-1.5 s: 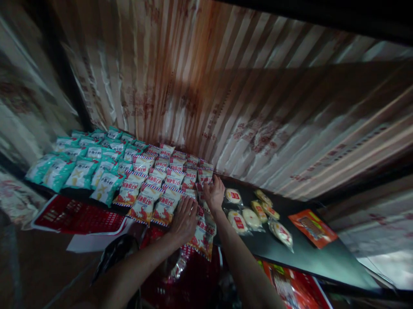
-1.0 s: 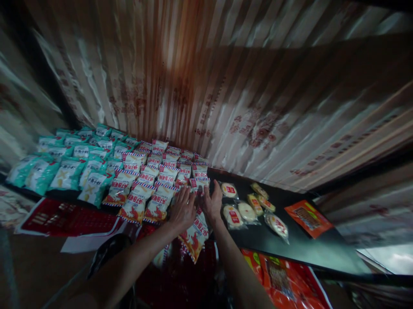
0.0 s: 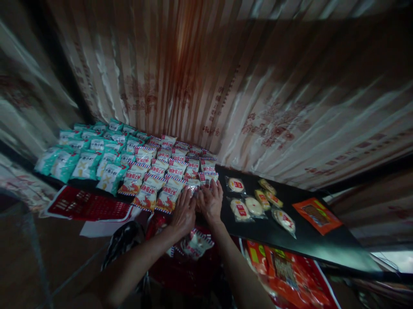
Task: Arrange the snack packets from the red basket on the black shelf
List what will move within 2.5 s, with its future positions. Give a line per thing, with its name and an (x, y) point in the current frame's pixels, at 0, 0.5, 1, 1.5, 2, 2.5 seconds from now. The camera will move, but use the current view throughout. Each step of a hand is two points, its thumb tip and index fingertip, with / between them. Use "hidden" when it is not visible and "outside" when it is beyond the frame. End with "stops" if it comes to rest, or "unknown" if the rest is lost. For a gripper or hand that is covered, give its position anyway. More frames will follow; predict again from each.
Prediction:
left hand: (192, 210)/(196, 196) (191, 205)/(194, 192) (191, 199)/(196, 187) (193, 194)/(196, 183) stops
right hand: (201, 191)/(200, 188) (197, 192)/(196, 195) (199, 189)/(197, 187) (200, 187)/(200, 179) (214, 190)/(224, 184) (211, 191)/(219, 185)

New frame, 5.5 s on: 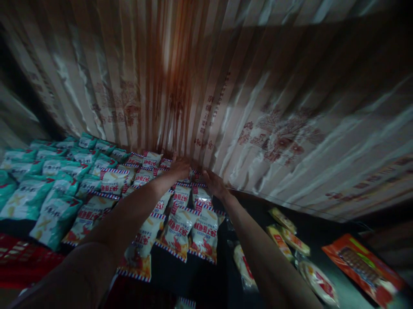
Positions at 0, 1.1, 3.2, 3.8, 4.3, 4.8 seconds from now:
right hand: (204, 171)/(200, 174) (178, 194)/(175, 190) (166, 157)/(166, 159) unknown

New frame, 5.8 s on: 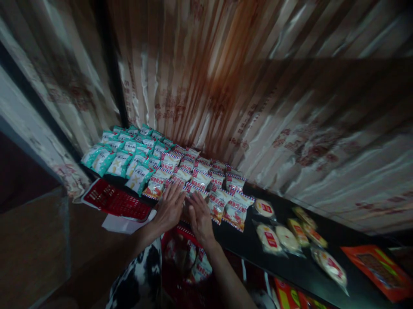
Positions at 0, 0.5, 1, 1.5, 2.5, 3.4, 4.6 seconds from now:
left hand: (181, 204)/(186, 194) (177, 207)/(180, 192) (178, 209)/(181, 195) (180, 215)/(185, 199) (199, 230)/(204, 215) (197, 218)/(201, 203) (196, 255)/(207, 240)
right hand: (189, 208)/(186, 199) (182, 217)/(179, 207) (181, 223)/(180, 211) (180, 222)/(179, 210) (203, 232)/(203, 219) (212, 218)/(210, 208) (207, 243)/(203, 231)

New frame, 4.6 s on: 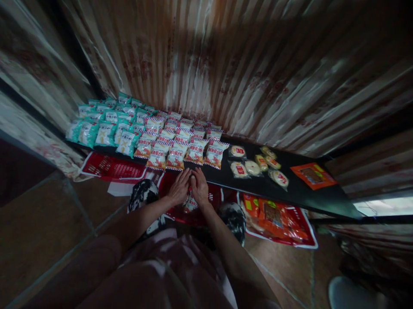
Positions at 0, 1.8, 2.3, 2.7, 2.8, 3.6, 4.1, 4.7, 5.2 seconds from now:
white and orange snack packet with striped edges: (190, 203) (183, 194) (189, 200) (190, 203) (192, 203) (193, 206) (193, 206) (195, 200) (196, 204)
left hand: (187, 188)/(194, 177) (178, 201)/(183, 194) (182, 207)/(188, 196) (184, 204)/(188, 197) (186, 201)/(189, 195) (196, 198)/(193, 197) (194, 197)/(193, 197) (191, 193)/(189, 194) (191, 197)/(190, 196)
right hand: (193, 177)/(190, 171) (180, 198)/(181, 195) (190, 198)/(188, 196) (197, 200)/(194, 197) (198, 198)/(195, 195) (204, 190)/(201, 191) (206, 192)/(205, 190) (195, 205)/(198, 195) (201, 205)/(197, 200)

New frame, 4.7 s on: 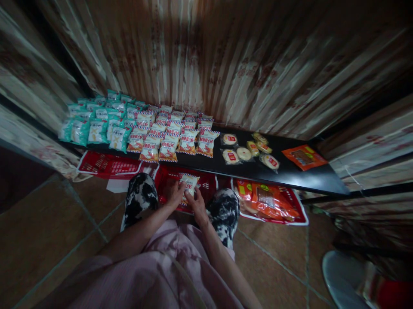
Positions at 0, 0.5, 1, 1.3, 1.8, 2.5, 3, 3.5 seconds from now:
left hand: (185, 183)/(184, 183) (185, 186)/(185, 185) (184, 189)/(182, 182) (182, 190)/(182, 182) (180, 190)/(184, 185) (187, 186)/(187, 187) stops
right hand: (188, 192)/(192, 184) (194, 191)/(191, 188) (197, 190)/(193, 190) (196, 191)/(195, 188) (192, 191)/(193, 187) (187, 194)/(189, 186) (185, 196)/(188, 186) (192, 194)/(187, 189)

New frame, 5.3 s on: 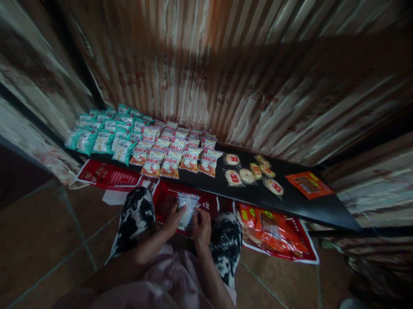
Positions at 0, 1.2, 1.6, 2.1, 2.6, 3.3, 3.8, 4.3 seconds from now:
white and orange snack packet with striped edges: (187, 210) (196, 210) (194, 212) (192, 213) (190, 209) (187, 200) (190, 189) (193, 180)

